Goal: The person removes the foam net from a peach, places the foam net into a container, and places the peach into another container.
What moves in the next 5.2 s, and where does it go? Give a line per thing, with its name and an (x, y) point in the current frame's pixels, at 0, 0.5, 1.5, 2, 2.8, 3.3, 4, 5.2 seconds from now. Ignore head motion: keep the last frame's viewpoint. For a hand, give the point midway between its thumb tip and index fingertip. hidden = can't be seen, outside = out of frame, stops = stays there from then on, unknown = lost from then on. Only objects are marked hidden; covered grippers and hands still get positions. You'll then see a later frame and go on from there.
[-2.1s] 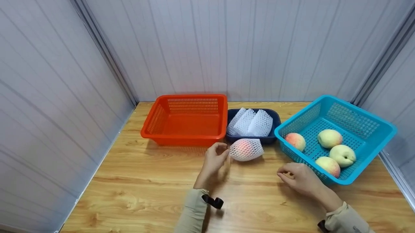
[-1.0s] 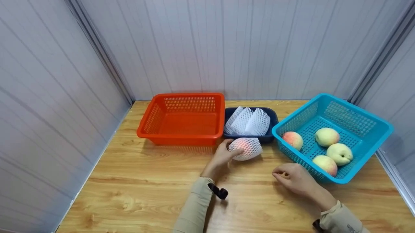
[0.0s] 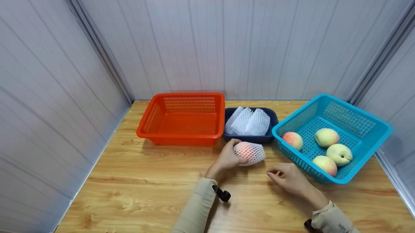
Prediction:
pink-red peach: (245, 153) (242, 154) (238, 159) (241, 160) (245, 163) (247, 164) (247, 165) (259, 170)
white foam net sleeve: (249, 153) (246, 155) (242, 160) (243, 162) (247, 165) (247, 166) (247, 167) (242, 168)
left hand: (242, 151) (239, 152) (236, 157) (238, 157) (242, 160) (236, 154) (235, 156) (228, 158)
right hand: (266, 173) (267, 169) (258, 161) (251, 162) (246, 164) (248, 167) (248, 167) (260, 170)

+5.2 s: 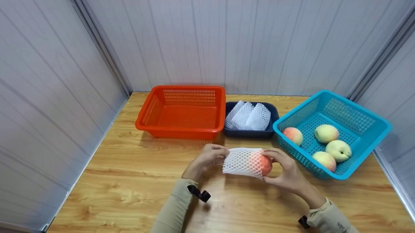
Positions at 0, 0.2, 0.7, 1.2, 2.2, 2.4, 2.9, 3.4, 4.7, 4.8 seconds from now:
pink-red peach: (260, 164) (263, 164) (270, 164) (276, 161) (280, 163) (281, 162) (280, 163) (279, 165) stops
white foam net sleeve: (243, 162) (242, 162) (241, 161) (243, 151) (245, 108) (246, 106) (251, 111) (253, 113) (248, 116) (249, 116)
left hand: (229, 152) (227, 152) (226, 151) (226, 143) (234, 114) (237, 109) (242, 111) (247, 115) (252, 127) (252, 127)
right hand: (260, 164) (263, 166) (270, 165) (277, 163) (281, 164) (281, 163) (281, 165) (279, 166) stops

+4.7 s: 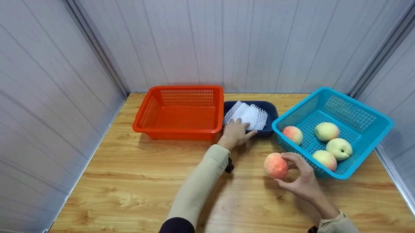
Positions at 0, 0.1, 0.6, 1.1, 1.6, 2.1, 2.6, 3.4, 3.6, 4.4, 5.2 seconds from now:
pink-red peach: (276, 166) (276, 166) (277, 165) (283, 165) (303, 157) (318, 148) (324, 135) (312, 136) (312, 139) stops
left hand: (251, 127) (251, 127) (251, 124) (263, 127) (288, 142) (295, 148) stops
right hand: (276, 167) (276, 167) (278, 167) (283, 166) (305, 158) (320, 149) (323, 136) (308, 135) (309, 138) (308, 138) (305, 139)

